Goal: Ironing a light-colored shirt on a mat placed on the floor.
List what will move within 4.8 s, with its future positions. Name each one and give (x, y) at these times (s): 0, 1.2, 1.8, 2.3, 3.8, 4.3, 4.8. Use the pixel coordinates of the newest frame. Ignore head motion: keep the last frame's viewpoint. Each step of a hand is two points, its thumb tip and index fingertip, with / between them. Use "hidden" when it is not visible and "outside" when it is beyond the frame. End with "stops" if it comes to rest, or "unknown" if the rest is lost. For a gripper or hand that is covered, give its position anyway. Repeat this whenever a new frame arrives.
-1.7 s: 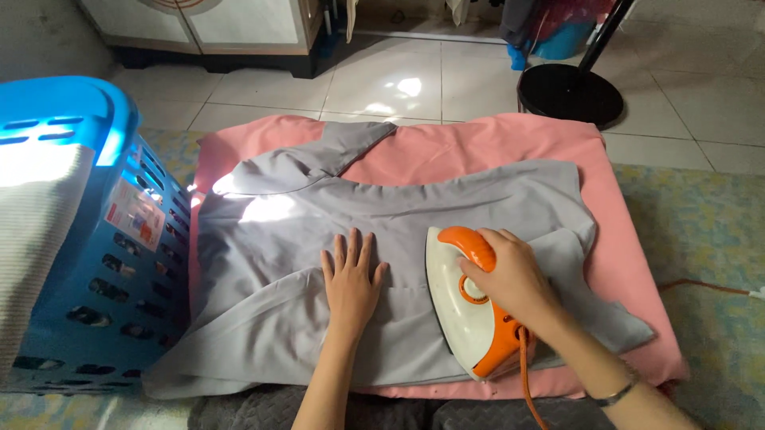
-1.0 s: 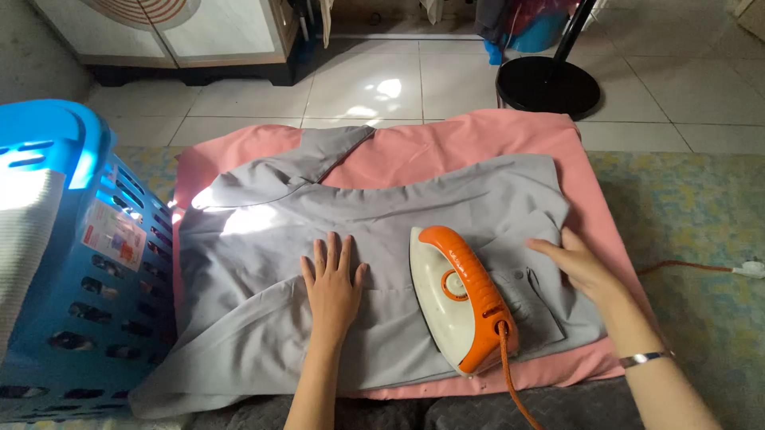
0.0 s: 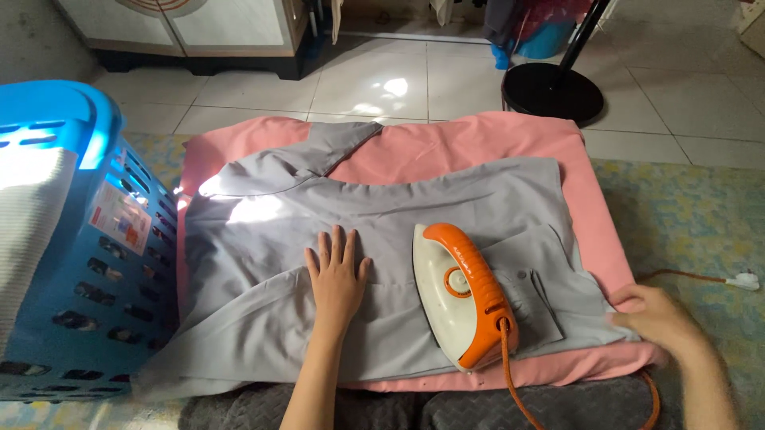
orange and white iron: (463, 296) (464, 251) (457, 273) (452, 275) (438, 272) (449, 285) (439, 276)
left hand: (367, 260)/(350, 230) (363, 258)/(344, 229) (372, 195)/(361, 174) (380, 175)/(375, 170) (420, 351)/(379, 291) (412, 336)/(376, 278) (327, 243)/(302, 215)
right hand: (612, 320)/(618, 298) (469, 231)/(486, 200) (463, 257)/(476, 226) (458, 260)/(469, 224) (441, 256)/(452, 233) (447, 259)/(454, 240) (444, 258)/(453, 232)

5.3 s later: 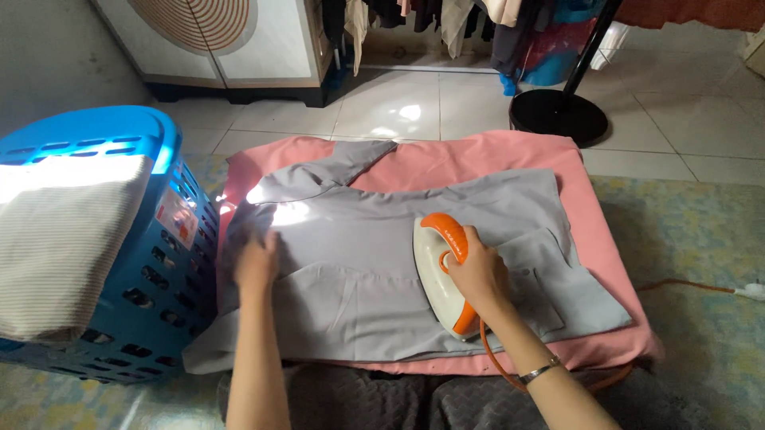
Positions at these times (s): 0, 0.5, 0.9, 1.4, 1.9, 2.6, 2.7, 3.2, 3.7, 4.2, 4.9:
orange and white iron: (449, 272) (452, 278) (450, 278) (447, 278) (446, 274) (448, 275) (450, 278) (430, 284) (410, 246) (440, 238) (461, 232)
left hand: (272, 234)/(247, 224) (217, 253)/(209, 263) (326, 230)/(322, 210) (350, 224)/(339, 204) (401, 236)/(405, 213) (344, 214)/(336, 192) (338, 221)/(324, 199) (371, 270)/(358, 246) stops
right hand: (453, 255)/(463, 239) (454, 257)/(465, 239) (452, 261)/(462, 241) (452, 261)/(460, 239) (450, 260)/(460, 238) (452, 259)/(461, 239) (452, 260)/(462, 240) (431, 265)/(434, 234) (413, 229)/(421, 210) (442, 222)/(455, 204) (459, 210)/(469, 189)

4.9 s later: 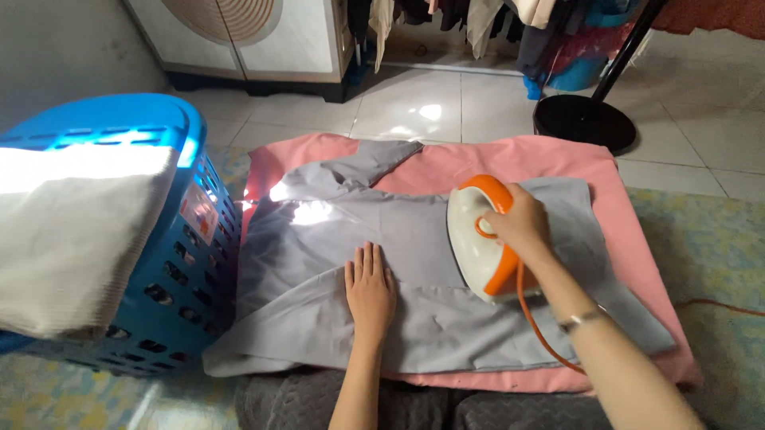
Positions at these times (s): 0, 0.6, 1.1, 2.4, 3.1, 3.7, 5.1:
orange and white iron: (485, 236) (449, 308) (475, 304) (477, 282) (476, 284) (475, 292) (478, 294)
left hand: (386, 269)/(373, 245) (382, 271)/(374, 247) (383, 269)/(374, 246) (400, 292)/(391, 268) (397, 298)/(393, 276) (398, 305)/(397, 277) (404, 317)/(406, 292)
right hand: (485, 213)/(496, 193) (457, 288)/(464, 261) (488, 285)/(496, 253) (483, 267)/(500, 247) (472, 253)/(490, 228) (467, 266)/(479, 230) (472, 268)/(483, 231)

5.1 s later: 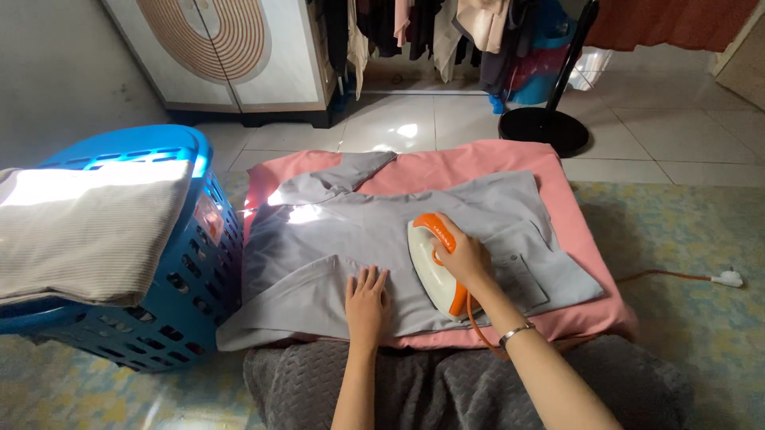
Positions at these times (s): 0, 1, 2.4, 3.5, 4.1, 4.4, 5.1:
orange and white iron: (439, 263) (438, 252) (435, 261) (430, 251) (430, 256) (428, 245) (426, 242)
right hand: (432, 241)/(439, 211) (432, 230)/(441, 202) (431, 240)/(435, 207) (431, 237)/(432, 198) (434, 244)/(435, 203) (429, 232)/(429, 194) (431, 231)/(432, 192)

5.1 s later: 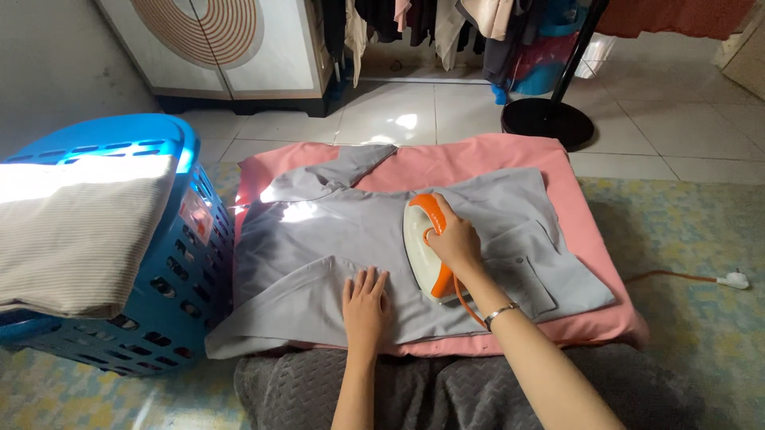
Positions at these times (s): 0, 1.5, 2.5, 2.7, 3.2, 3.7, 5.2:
orange and white iron: (429, 245) (423, 242) (425, 246) (425, 246) (425, 246) (426, 242) (391, 215)
right hand: (435, 233)/(436, 191) (430, 228)/(425, 189) (432, 233)/(428, 192) (433, 235)/(429, 194) (433, 234)/(427, 193) (433, 230)/(417, 190) (407, 195)/(397, 182)

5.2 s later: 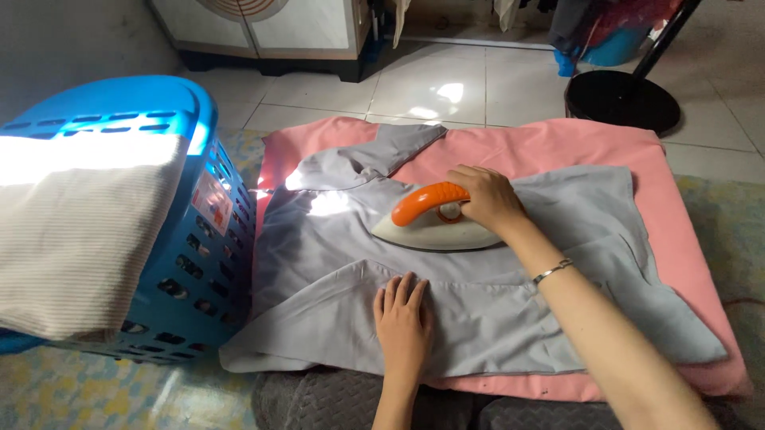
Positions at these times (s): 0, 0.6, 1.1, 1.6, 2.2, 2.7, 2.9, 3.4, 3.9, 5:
orange and white iron: (440, 220) (517, 218) (423, 219) (441, 224) (450, 228) (451, 237) (451, 237) (452, 233) (455, 233) (503, 276)
right hand: (462, 196)/(452, 180) (541, 197)/(530, 181) (448, 198)/(441, 181) (466, 205)/(455, 182) (473, 210)/(467, 191) (480, 217)/(472, 199) (480, 218)/(473, 202) (478, 217)/(474, 198) (478, 212)/(476, 199) (509, 253)/(528, 240)

